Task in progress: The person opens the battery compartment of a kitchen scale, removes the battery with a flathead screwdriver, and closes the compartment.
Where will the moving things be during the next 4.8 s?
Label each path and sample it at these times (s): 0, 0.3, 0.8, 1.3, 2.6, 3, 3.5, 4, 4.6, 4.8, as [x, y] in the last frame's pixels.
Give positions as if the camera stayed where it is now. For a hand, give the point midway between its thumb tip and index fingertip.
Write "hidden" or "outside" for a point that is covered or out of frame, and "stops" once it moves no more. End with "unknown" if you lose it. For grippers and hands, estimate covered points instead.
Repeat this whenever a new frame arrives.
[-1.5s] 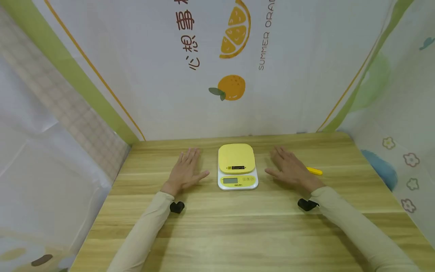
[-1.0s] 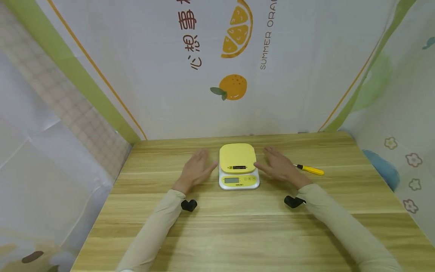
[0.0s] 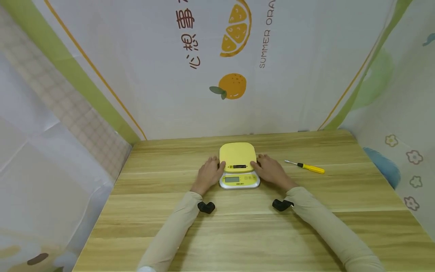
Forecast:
yellow and white kitchen scale: [239, 165] [239, 165] [239, 165] [239, 162] [238, 149] [238, 147] [239, 154] [238, 162] [238, 166] [238, 167]
left hand: [220, 163] [220, 164] [221, 163] [219, 158] [218, 151] [218, 152] [216, 158] [215, 162] [215, 166] [215, 167]
right hand: [251, 160] [250, 160] [251, 159] [251, 157] [252, 149] [253, 153] [257, 158] stops

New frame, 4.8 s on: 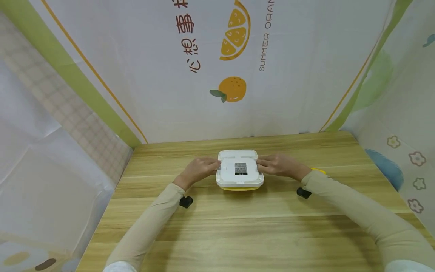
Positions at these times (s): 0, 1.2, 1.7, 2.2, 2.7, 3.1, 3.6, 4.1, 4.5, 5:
small white battery cover: hidden [231, 176] [232, 179] [232, 178] [231, 179] [232, 179] [232, 179] [237, 174] [244, 171] [246, 172]
left hand: [216, 170] [215, 176] [215, 178] [213, 153] [217, 152] [221, 155] [217, 157] [211, 161] [213, 173] [216, 180]
right hand: [257, 164] [256, 170] [255, 171] [262, 174] [257, 193] [255, 194] [257, 189] [262, 169] [261, 156] [257, 153]

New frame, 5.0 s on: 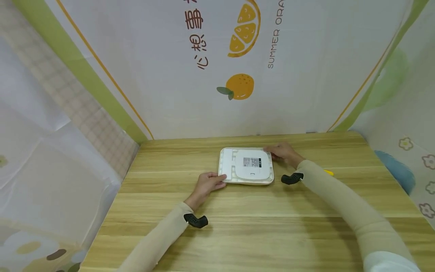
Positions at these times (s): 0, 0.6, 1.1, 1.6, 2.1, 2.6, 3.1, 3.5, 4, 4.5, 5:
small white battery cover: [252, 171] [252, 172] [251, 171] [251, 171] [251, 171] [250, 172] [249, 171] [250, 169] [251, 165] [264, 151] [300, 144]
left hand: [221, 178] [220, 178] [218, 169] stops
right hand: [264, 152] [262, 153] [259, 150] [249, 164] [249, 170] [250, 171] [250, 171] [250, 171] [250, 168] [264, 149] [300, 142]

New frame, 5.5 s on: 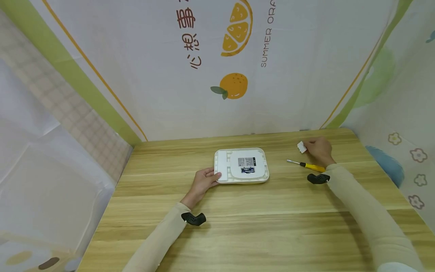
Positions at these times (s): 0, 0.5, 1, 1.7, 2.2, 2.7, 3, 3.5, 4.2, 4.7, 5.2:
yellow-handled flathead screwdriver: [308, 165] [308, 165] [308, 165] [307, 165] [308, 165] [311, 160] [311, 149] [289, 149] [269, 156] [269, 157] [266, 158]
right hand: [302, 143] [305, 148] [308, 148] [308, 166] [311, 168] [315, 160] [315, 147] [289, 143] [269, 152] [267, 153] [263, 153]

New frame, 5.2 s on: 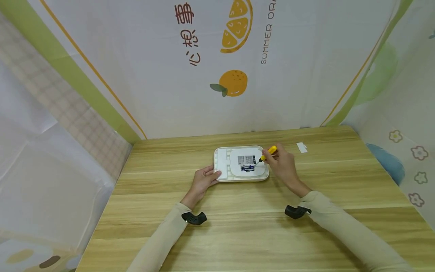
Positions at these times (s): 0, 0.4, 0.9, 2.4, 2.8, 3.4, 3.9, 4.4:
yellow-handled flathead screwdriver: [266, 156] [268, 157] [271, 159] [273, 163] [273, 163] [277, 157] [273, 159] [271, 160]
right hand: [263, 152] [267, 152] [271, 153] [276, 159] [276, 159] [280, 152] [273, 152] [272, 153]

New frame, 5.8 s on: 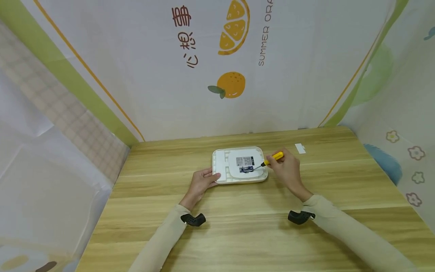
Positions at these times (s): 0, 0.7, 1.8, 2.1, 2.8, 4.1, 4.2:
yellow-handled flathead screwdriver: [268, 162] [271, 162] [273, 164] [272, 165] [302, 161] [309, 166] [309, 166]
right hand: [267, 156] [272, 157] [274, 158] [275, 160] [304, 155] [313, 167] [313, 168]

